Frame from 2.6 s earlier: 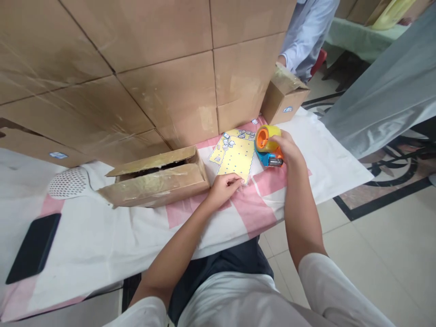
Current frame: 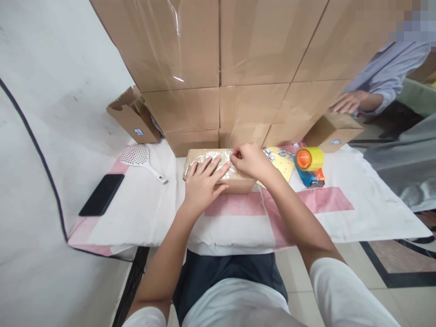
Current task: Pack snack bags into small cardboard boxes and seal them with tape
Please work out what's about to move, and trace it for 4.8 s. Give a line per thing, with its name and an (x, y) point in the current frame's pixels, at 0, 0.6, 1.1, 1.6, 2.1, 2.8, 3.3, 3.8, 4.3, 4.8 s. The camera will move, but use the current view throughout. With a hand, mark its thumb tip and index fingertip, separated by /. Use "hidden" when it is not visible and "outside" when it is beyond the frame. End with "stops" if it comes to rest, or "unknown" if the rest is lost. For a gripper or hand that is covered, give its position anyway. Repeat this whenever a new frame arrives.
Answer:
small cartoon sticker: hidden hidden hidden hidden (265, 151) (276, 153) (283, 156) (279, 164) (285, 160) (264, 168)
left hand: (226, 183)/(229, 164) (227, 183)/(228, 168) (226, 183)/(229, 168) (226, 184)/(231, 169) (226, 183)/(233, 169) (226, 184)/(234, 168) (280, 193)/(284, 190) (280, 162)/(275, 168) (272, 168)/(272, 172) (269, 188)/(266, 191)
right hand: (234, 156)/(235, 161) (228, 162)/(225, 159) (235, 168)/(230, 163) (264, 166)/(256, 161) (270, 152)/(264, 147) (277, 150)/(277, 151) (283, 155)/(284, 157) (280, 163)/(281, 166) (286, 161)/(287, 162) (264, 169)/(264, 170)

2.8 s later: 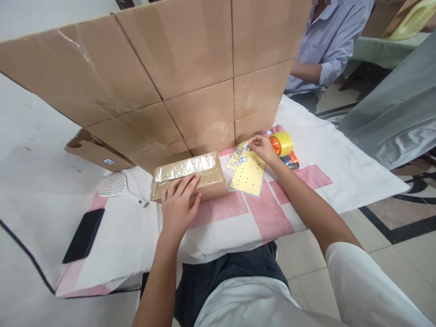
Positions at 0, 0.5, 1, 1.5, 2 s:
small cartoon sticker: (247, 146) (248, 149) (245, 159) (249, 153) (235, 165)
left hand: (197, 193)/(200, 175) (247, 190)/(248, 186) (244, 158)/(243, 164) (243, 164)/(244, 167) (248, 183)/(247, 187)
right hand: (248, 144)/(248, 144) (247, 149)/(250, 150) (245, 159)/(247, 160) (251, 154)/(253, 155) (235, 167)/(235, 168)

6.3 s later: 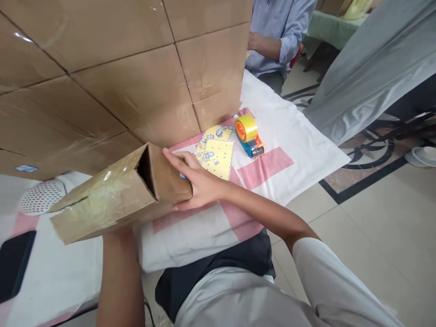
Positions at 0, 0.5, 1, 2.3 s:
small taped cardboard box: (123, 193) (323, 122) (281, 107) (244, 86)
small cardboard box with notched flaps: (24, 165) (24, 165) (24, 165) outside
right hand: (173, 213)/(163, 149) (305, 166)/(325, 140) (273, 137)/(315, 116) (254, 184)/(255, 183)

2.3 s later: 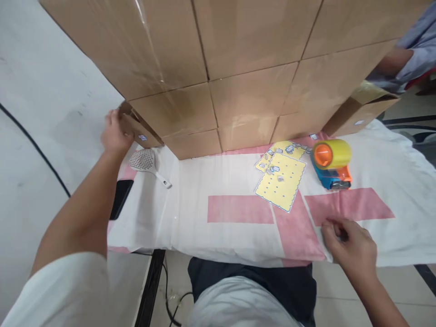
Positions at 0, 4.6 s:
small cardboard box with notched flaps: (140, 127) (199, 196)
left hand: (127, 126)/(124, 125) (211, 223)/(195, 221)
right hand: (329, 223)/(330, 222) (242, 225)/(240, 185)

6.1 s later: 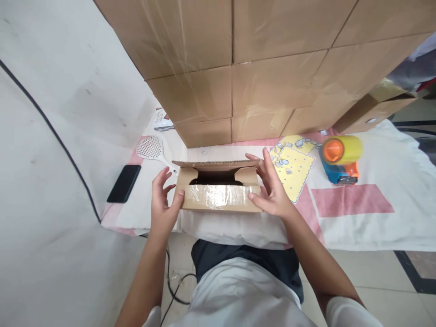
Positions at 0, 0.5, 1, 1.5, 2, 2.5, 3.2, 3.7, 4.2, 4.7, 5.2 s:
orange and blue tape dispenser with yellow roll: (340, 159) (340, 159) (341, 159) (331, 162) (325, 169) (318, 169) (320, 167) (322, 171) (319, 174) (320, 173) (321, 170)
small cardboard box with notched flaps: (218, 186) (218, 187) (216, 180) (218, 170) (214, 169) stops
left hand: (182, 189)/(166, 168) (226, 208)/(229, 186) (226, 195)/(229, 173) (227, 185)/(233, 165) (304, 200)/(308, 181) (310, 184)/(306, 187) (315, 182)/(305, 186) (326, 196)/(310, 194) (321, 196)/(309, 196) (319, 193)/(303, 185) (318, 193)/(303, 189)
right hand: (249, 195)/(263, 150) (272, 199)/(265, 174) (349, 151)/(346, 152) (335, 153)/(328, 155) (329, 161)/(315, 159) (315, 172)/(305, 168) (331, 167)/(315, 174) (318, 168)/(309, 172) (311, 171)/(301, 172) (317, 165)/(306, 163) (315, 164)/(309, 163)

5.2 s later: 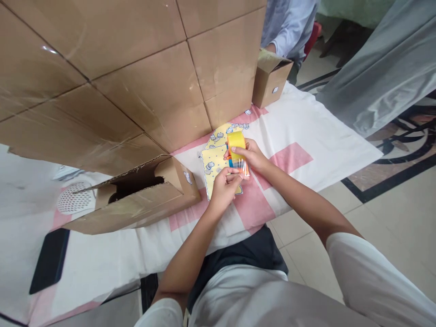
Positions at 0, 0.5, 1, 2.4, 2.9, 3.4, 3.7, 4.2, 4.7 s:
orange and blue tape dispenser with yellow roll: (237, 153) (240, 154) (245, 150) (251, 152) (254, 148) (246, 154) (238, 151) (235, 154) (233, 154)
left hand: (246, 173)/(238, 174) (247, 176)/(241, 177) (250, 181)/(245, 181) (252, 184)/(254, 191) (255, 186)/(257, 192) (248, 176)/(248, 180) (238, 172)/(238, 178) (234, 170)/(236, 176) (232, 164)/(234, 169)
right hand: (230, 149)/(230, 148) (234, 142)/(235, 148) (256, 125)/(240, 139) (267, 115)/(244, 128) (274, 112)/(248, 131) (256, 118)/(240, 138) (248, 137)/(235, 150) (245, 140)/(240, 157) (241, 133)/(234, 154)

